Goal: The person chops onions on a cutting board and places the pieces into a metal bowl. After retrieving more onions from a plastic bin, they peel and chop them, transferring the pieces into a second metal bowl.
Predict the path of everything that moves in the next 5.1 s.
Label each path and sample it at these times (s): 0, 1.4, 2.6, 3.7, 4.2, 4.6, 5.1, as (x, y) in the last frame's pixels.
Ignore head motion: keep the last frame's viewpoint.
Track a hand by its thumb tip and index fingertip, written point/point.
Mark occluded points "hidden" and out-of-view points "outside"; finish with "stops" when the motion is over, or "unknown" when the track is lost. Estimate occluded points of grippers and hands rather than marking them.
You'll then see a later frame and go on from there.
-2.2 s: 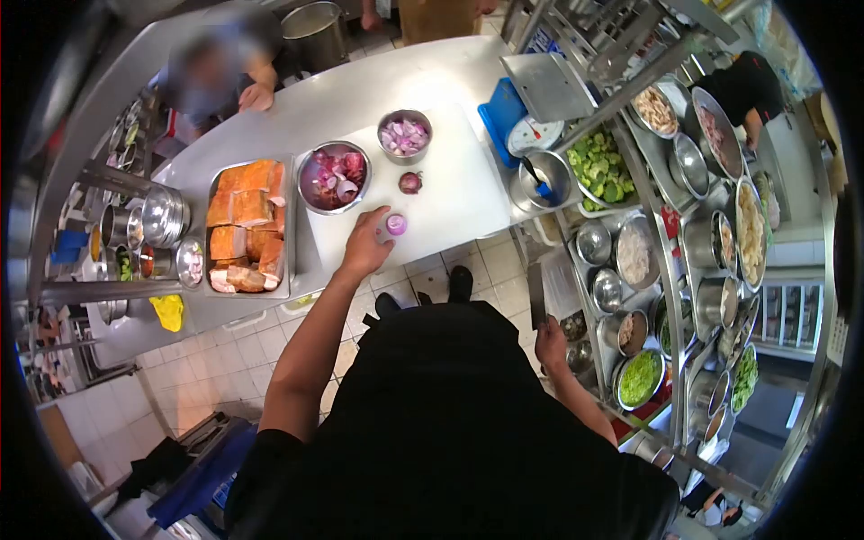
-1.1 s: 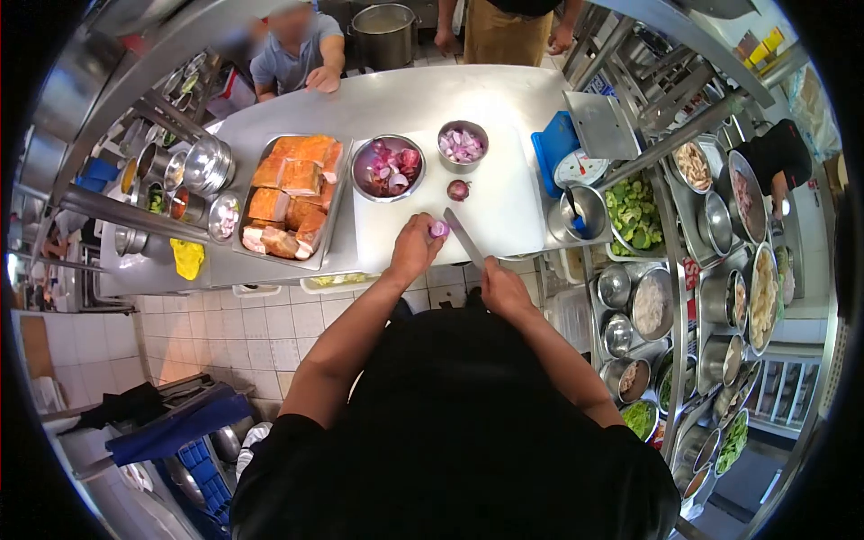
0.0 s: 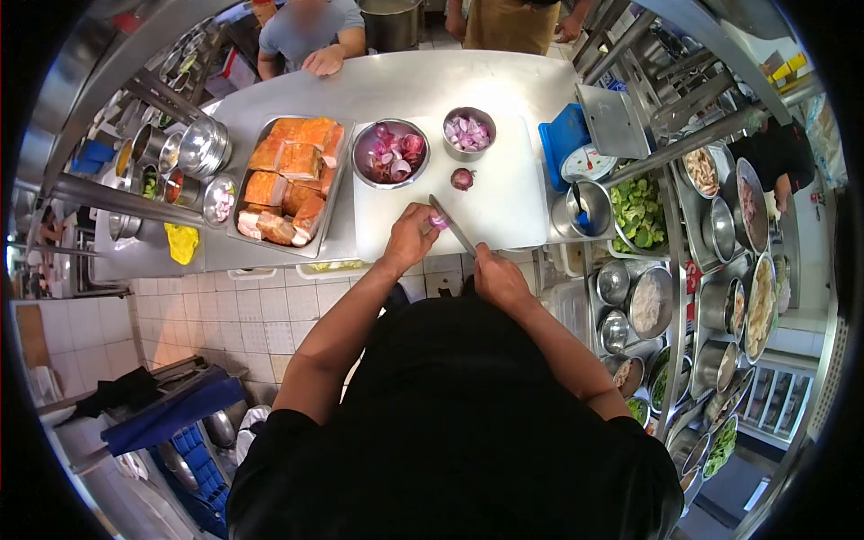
steel cleaver: (452, 225) (434, 206) (459, 231) (474, 232) (464, 233) (459, 230) (452, 229)
right hand: (481, 260)/(483, 254) (462, 239)/(461, 230) (483, 264)/(488, 257) (494, 265)/(496, 262) (483, 265)/(485, 260) (481, 263)/(483, 258) (476, 262)/(480, 257)

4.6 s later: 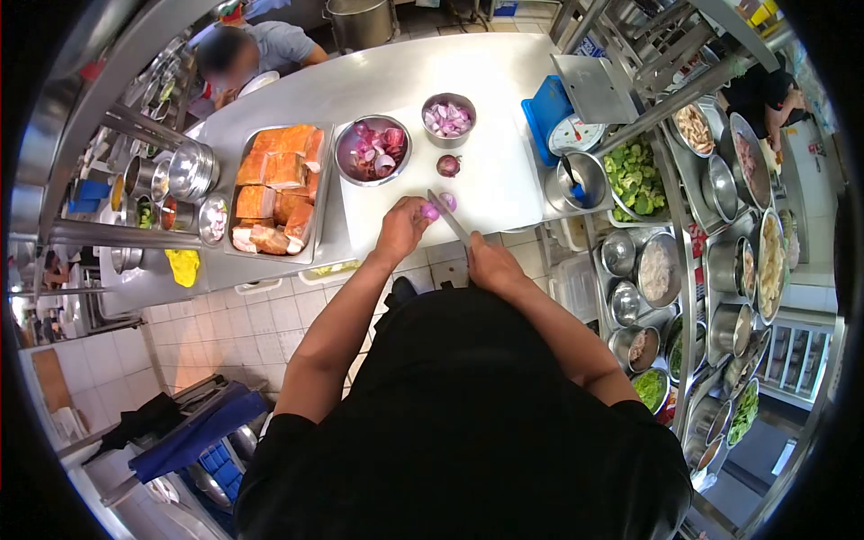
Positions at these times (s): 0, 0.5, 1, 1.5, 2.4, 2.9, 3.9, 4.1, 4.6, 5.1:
steel cleaver: (450, 217) (443, 218) (437, 215) (434, 211) (516, 218) (530, 230) (448, 217) (445, 217) (443, 216) (451, 209)
peeled red onion: (429, 211) (427, 212) (427, 212) (427, 211) (441, 131) hidden hidden hidden hidden hidden
peeled red onion half: (448, 201) (448, 201) (448, 201) (448, 201) (448, 201) (448, 201) (424, 206) stops
left hand: (432, 217)/(427, 202) (430, 216)/(424, 202) (430, 216)/(423, 204) (427, 217)/(422, 204) (450, 143)/(438, 118) (445, 202)/(451, 183) (423, 210)/(422, 199) stops
right hand: (476, 249)/(478, 243) (471, 248)/(475, 243) (470, 246)/(470, 239) (463, 242)/(462, 233) (525, 250)/(528, 250) (536, 261)/(542, 263) (478, 245)/(480, 239) (478, 248)/(478, 239) (473, 249)/(474, 241) (476, 245)/(482, 240)

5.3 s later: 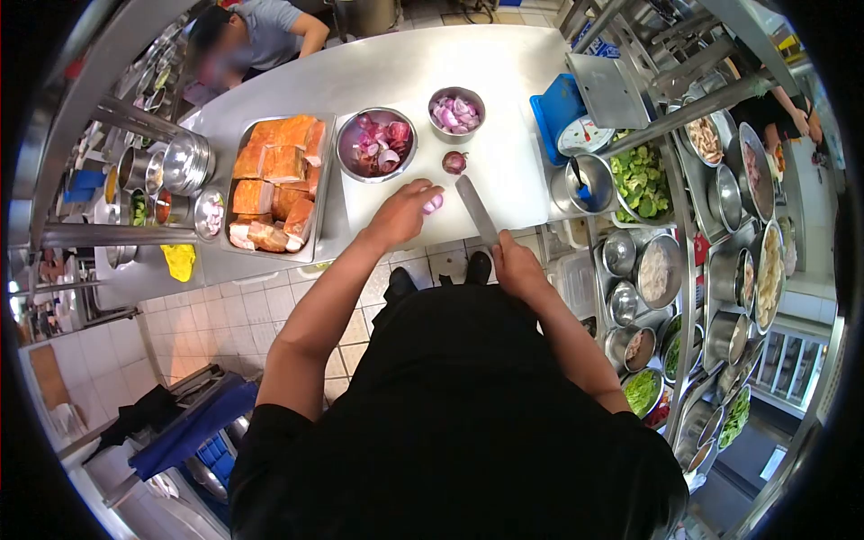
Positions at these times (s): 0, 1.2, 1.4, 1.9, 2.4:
steel cleaver: (477, 211) (450, 212) (450, 211) (440, 201) (484, 218)
left hand: (425, 206)/(433, 187) (439, 212)/(434, 199) (437, 211)/(433, 199) (437, 213)/(433, 199) (447, 211)/(441, 180)
right hand: (496, 243)/(502, 239) (476, 250)/(480, 240) (472, 253)/(479, 240) (467, 237)/(468, 230) (497, 245)/(501, 245)

